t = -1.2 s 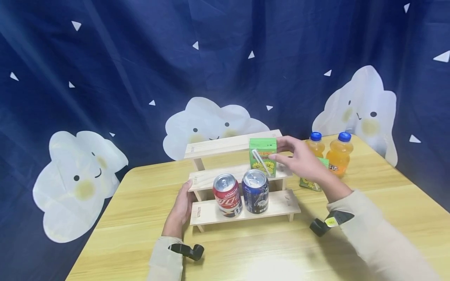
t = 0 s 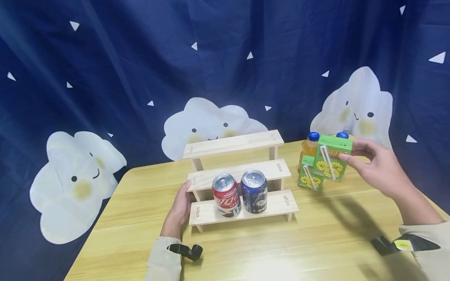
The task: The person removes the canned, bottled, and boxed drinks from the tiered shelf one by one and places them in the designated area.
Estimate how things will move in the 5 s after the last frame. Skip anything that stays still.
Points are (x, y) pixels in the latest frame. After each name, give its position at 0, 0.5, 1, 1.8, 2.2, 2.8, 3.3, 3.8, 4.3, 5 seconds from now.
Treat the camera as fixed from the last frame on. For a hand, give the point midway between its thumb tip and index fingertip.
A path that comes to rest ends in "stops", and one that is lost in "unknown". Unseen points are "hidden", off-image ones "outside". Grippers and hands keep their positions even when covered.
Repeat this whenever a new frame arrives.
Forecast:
green juice box with straw: (332, 158) (348, 160) (351, 169) (345, 177) stops
right hand: (344, 152) (362, 156) (367, 165) (358, 175) (357, 176) (359, 168) (355, 164) (330, 170) (301, 174) (267, 183)

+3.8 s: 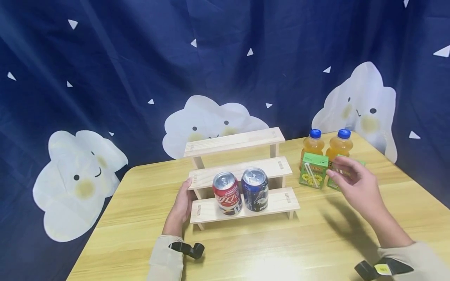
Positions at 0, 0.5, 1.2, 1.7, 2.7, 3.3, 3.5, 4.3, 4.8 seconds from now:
dark blue soda can: (255, 190) (255, 190) (255, 190) (255, 190) (257, 190) (271, 188) (278, 187) (296, 184) (310, 178)
right hand: (332, 167) (302, 171) (268, 181) (256, 184) (257, 185) (271, 182) (279, 181) (299, 177) (313, 173)

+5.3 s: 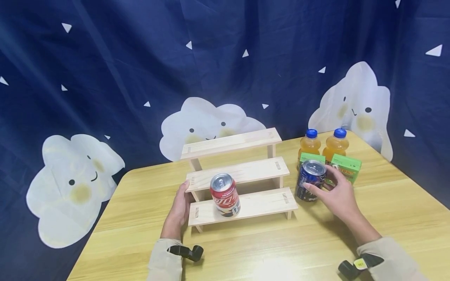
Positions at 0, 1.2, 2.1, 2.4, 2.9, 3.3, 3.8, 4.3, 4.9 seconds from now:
red cola can: (225, 195) (225, 195) (225, 195) (225, 195) (225, 195) (225, 195) (225, 194) (233, 194) (247, 195)
right hand: (313, 175) (312, 180) (281, 180) (252, 190) (228, 194) (221, 193) (221, 192) (229, 192) (243, 193)

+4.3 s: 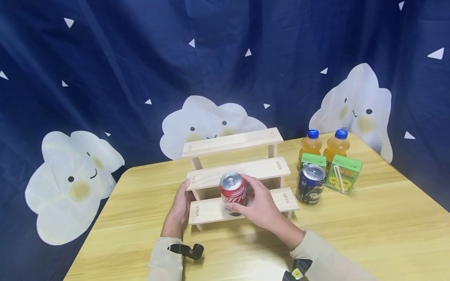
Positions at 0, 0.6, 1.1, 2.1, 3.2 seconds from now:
red cola can: (233, 193) (248, 194) (268, 197) (326, 205) (341, 192)
right hand: (230, 191) (245, 192) (267, 195) (330, 202) (345, 189)

